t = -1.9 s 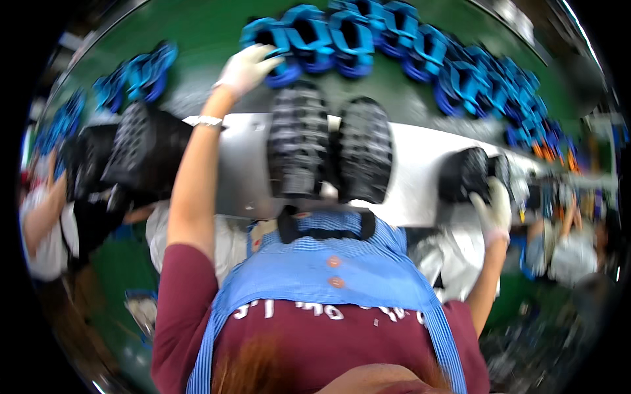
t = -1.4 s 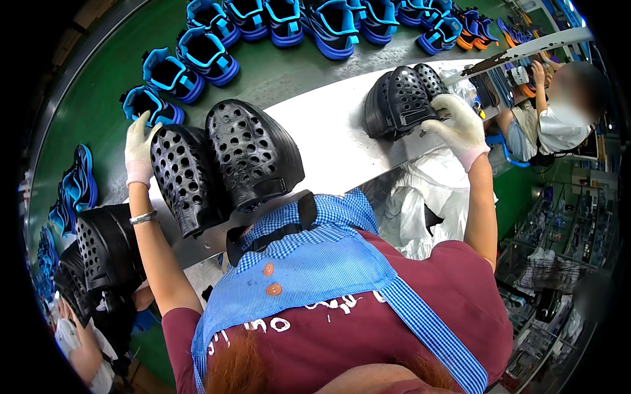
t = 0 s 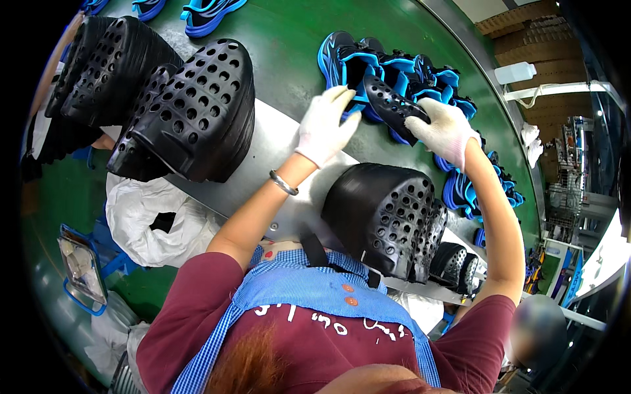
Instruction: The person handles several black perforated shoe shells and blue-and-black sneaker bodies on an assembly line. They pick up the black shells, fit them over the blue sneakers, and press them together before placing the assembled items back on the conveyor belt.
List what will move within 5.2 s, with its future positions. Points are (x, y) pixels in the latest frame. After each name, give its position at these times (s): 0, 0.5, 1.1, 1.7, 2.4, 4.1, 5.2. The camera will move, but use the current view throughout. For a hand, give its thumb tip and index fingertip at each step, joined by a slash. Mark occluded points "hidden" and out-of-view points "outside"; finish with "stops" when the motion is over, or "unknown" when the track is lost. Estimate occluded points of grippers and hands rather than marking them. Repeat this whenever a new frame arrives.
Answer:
black perforated shoe shell: (394, 106) (358, 71) hidden hidden hidden hidden hidden
black perforated shoe shell: (469, 273) (469, 273) (469, 273) (469, 273) (464, 271) (382, 79) hidden
blue and black sneaker: (345, 67) (335, 64) (333, 66) (349, 73) (301, 40) stops
blue and black sneaker: (388, 69) (388, 69) (388, 69) (388, 69) (388, 69) (349, 59) (335, 58)
left hand: (355, 111)/(351, 91) (355, 116)/(355, 93) (353, 117)/(351, 91) (345, 104)/(344, 82) (310, 78)/(303, 51) (369, 105)/(368, 94) (358, 96)/(343, 90)
right hand: (411, 121)/(418, 122) (363, 76)/(372, 78) (349, 78)/(352, 81) (511, 230)/(513, 220) (455, 287)/(469, 283) (399, 82)/(417, 93) (347, 58)/(355, 61)

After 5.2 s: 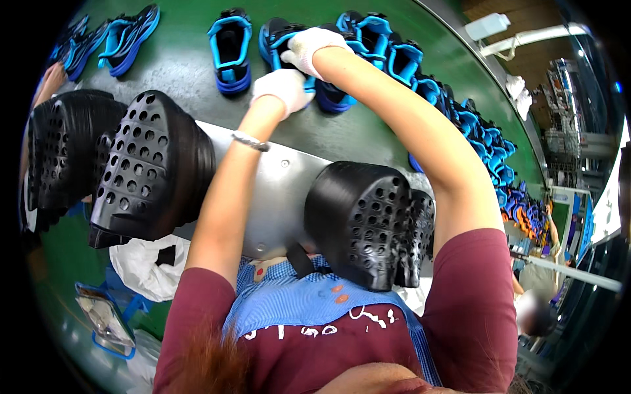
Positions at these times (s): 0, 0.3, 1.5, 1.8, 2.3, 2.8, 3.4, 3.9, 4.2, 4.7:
black perforated shoe shell: (458, 243) (458, 243) (458, 243) (458, 243) (459, 243) (489, 230) (396, 130) (372, 103) (339, 75) hidden
blue and black sneaker: (284, 53) (271, 39) (250, 46) stops
blue and black sneaker: (335, 89) (335, 89) (354, 87) (343, 80) (334, 79) (355, 96) (341, 80) (330, 69) (320, 65) (313, 63)
blue and black sneaker: (367, 39) (362, 39) (379, 80) stops
blue and black sneaker: (402, 61) (402, 61) (427, 117) (415, 105) stops
left hand: (312, 88)/(296, 86) (301, 68)/(289, 49) (365, 119)/(350, 106) (352, 106)/(332, 97) (336, 116)/(329, 86) (355, 93)/(345, 75) (384, 70)/(388, 64) (345, 114)/(338, 97) (346, 116)/(341, 104) (342, 107)/(330, 110)
right hand: (289, 53)/(300, 53) (383, 48)/(386, 42) (424, 143)/(428, 125) (497, 231)/(497, 226) (455, 259)/(466, 252) (482, 250)/(496, 240) (419, 172)/(429, 139) (390, 106)/(402, 100) (347, 80)/(364, 76) (335, 69)/(335, 71)

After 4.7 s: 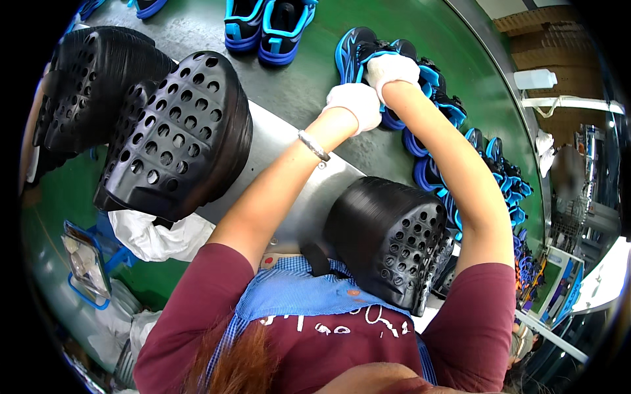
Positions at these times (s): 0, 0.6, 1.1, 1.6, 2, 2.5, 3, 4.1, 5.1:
black perforated shoe shell: (475, 294) (475, 294) (475, 294) (467, 286) (468, 288) (469, 291) (474, 293) (420, 129) hidden
blue and black sneaker: (357, 61) (351, 55) (330, 38) (334, 34) (325, 29) stops
blue and black sneaker: (387, 60) (387, 60) (387, 60) (387, 60) (387, 60) (387, 60) (387, 60) (387, 60) (364, 56)
left hand: (375, 112)/(363, 111) (370, 103)/(349, 102) (345, 78)/(341, 59) (367, 84)/(367, 59) (373, 97)/(372, 78) (372, 103)/(371, 86) (375, 102)/(374, 88) (414, 103)/(422, 110) (379, 114)/(367, 112)
right hand: (377, 73)/(377, 75) (375, 73)/(382, 72) (496, 291)/(496, 289) (454, 298)/(467, 296) (455, 299)/(468, 298) (457, 303)/(469, 301) (465, 305)/(475, 303) (434, 163)/(448, 161) (379, 73)/(384, 75)

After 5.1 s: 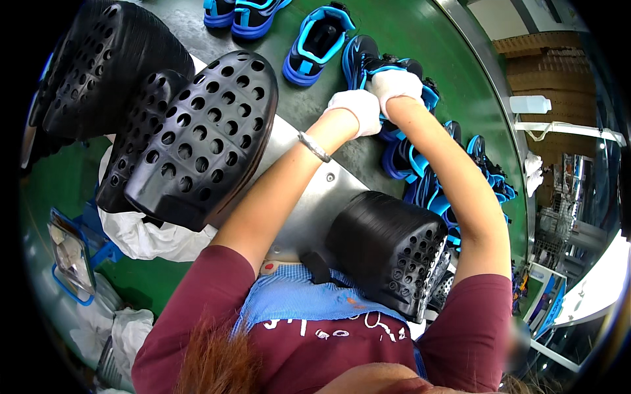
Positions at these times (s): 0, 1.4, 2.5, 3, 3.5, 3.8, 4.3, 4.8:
black perforated shoe shell: (438, 287) (438, 287) (441, 289) (458, 300) (482, 220) (441, 159) (416, 137) hidden
blue and black sneaker: (363, 67) (320, 43) stops
blue and black sneaker: hidden (387, 102) (391, 108) (404, 122) (458, 175) (424, 134) (386, 97) (371, 81)
blue and black sneaker: hidden (428, 138) (417, 127) stops
left hand: (374, 124)/(362, 121) (402, 140)/(385, 130) (389, 140)/(397, 114) (409, 139)/(415, 120) (507, 186)/(516, 184) (463, 139)/(456, 128) (392, 157)/(390, 129) (386, 139)/(374, 131)
right hand: (376, 84)/(381, 86) (408, 160)/(417, 160) (428, 300)/(444, 295) (446, 313)/(458, 308) (478, 272)/(506, 239) (450, 211)/(456, 173) (432, 154)/(442, 156) (383, 103)/(390, 104)

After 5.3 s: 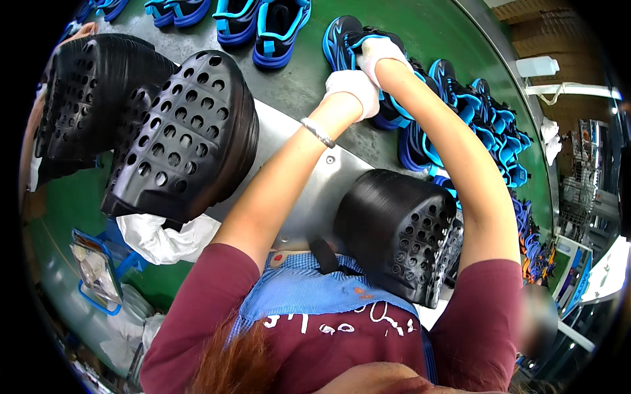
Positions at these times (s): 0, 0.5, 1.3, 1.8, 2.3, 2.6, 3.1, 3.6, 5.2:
black perforated shoe shell: (478, 273) (478, 273) (475, 274) (526, 254) (412, 116) (409, 111) (406, 79) hidden hidden
blue and black sneaker: (347, 49) (352, 54) (348, 36) (313, 26) stops
blue and black sneaker: (409, 91) (409, 91) (409, 91) (409, 91) (409, 91) (409, 91) (373, 49) (364, 46) (355, 47)
left hand: (370, 102)/(360, 98) (355, 89)/(343, 77) (353, 64)/(349, 43) (449, 116)/(451, 92) (422, 104)/(426, 100) (406, 96)/(413, 100) (382, 101)/(381, 82) (378, 96)/(368, 92) (369, 76)/(350, 61)
right hand: (363, 59)/(364, 57) (499, 179)/(505, 160) (464, 288)/(477, 286) (506, 274)/(523, 265) (444, 184)/(458, 163) (430, 153)/(447, 151) (419, 84)/(439, 106) (374, 66)/(387, 71) (427, 76)/(426, 75)

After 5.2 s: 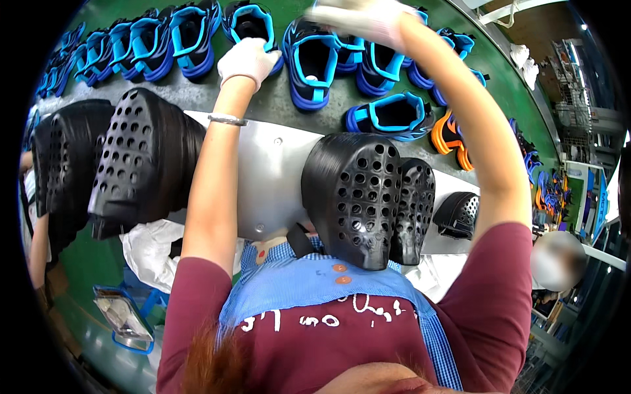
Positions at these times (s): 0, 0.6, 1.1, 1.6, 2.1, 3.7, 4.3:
black perforated shoe shell: (465, 213) (465, 213) (465, 213) (469, 218) (477, 224) (422, 91) (387, 73)
blue and black sneaker: (311, 64) (301, 36) (308, 59) (314, 60) (314, 61) hidden (283, 57)
blue and black sneaker: (389, 116) (408, 120) (444, 127) (420, 111) stops
left hand: (280, 53)/(262, 48) (331, 60)/(335, 34) (349, 69)/(341, 61) (341, 65)/(336, 39) (328, 66)/(324, 47) (387, 90)/(408, 68) (355, 72)/(367, 76)
right hand: (311, 25)/(321, 27) (408, 144)/(427, 141) (461, 155)/(466, 144) (460, 230)/(475, 228) (472, 243)/(482, 239) (469, 238)/(479, 233) (403, 122)/(432, 111)

